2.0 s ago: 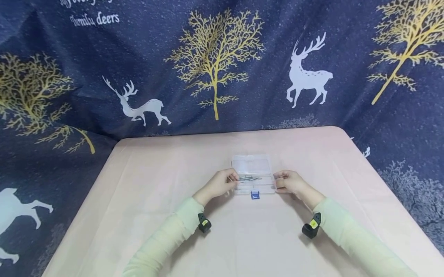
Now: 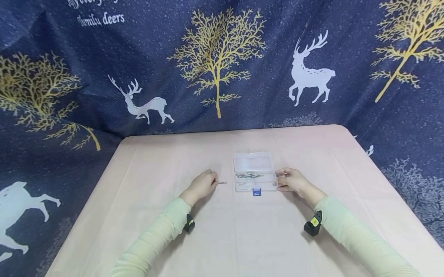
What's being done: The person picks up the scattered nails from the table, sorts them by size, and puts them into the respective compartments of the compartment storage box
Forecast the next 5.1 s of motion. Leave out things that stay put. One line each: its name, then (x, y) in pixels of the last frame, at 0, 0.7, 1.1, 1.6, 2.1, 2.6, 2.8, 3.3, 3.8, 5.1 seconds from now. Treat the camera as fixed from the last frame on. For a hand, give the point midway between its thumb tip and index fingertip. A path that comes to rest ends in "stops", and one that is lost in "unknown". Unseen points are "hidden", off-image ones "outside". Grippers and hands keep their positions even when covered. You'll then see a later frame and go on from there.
long metal nail: (221, 183) (219, 180) (222, 179) (230, 174) (240, 172) (247, 172) hidden hidden hidden hidden
left hand: (216, 184) (215, 181) (216, 179) (223, 174) (237, 172) (242, 169) (239, 168) (225, 165) (196, 158) (216, 163)
right hand: (276, 177) (275, 178) (276, 178) (276, 177) (276, 178) (276, 177) (275, 177) (275, 178) (275, 170) (250, 161)

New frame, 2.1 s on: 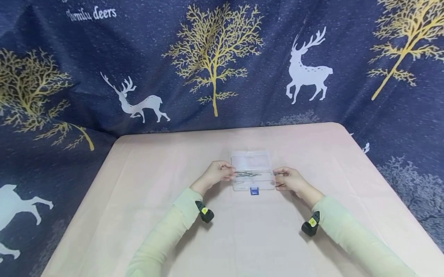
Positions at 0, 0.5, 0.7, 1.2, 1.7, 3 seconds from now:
left hand: (234, 171) (240, 168) (236, 167) (223, 165) (193, 158) (213, 163)
right hand: (274, 176) (273, 176) (273, 176) (273, 177) (272, 169) (248, 160)

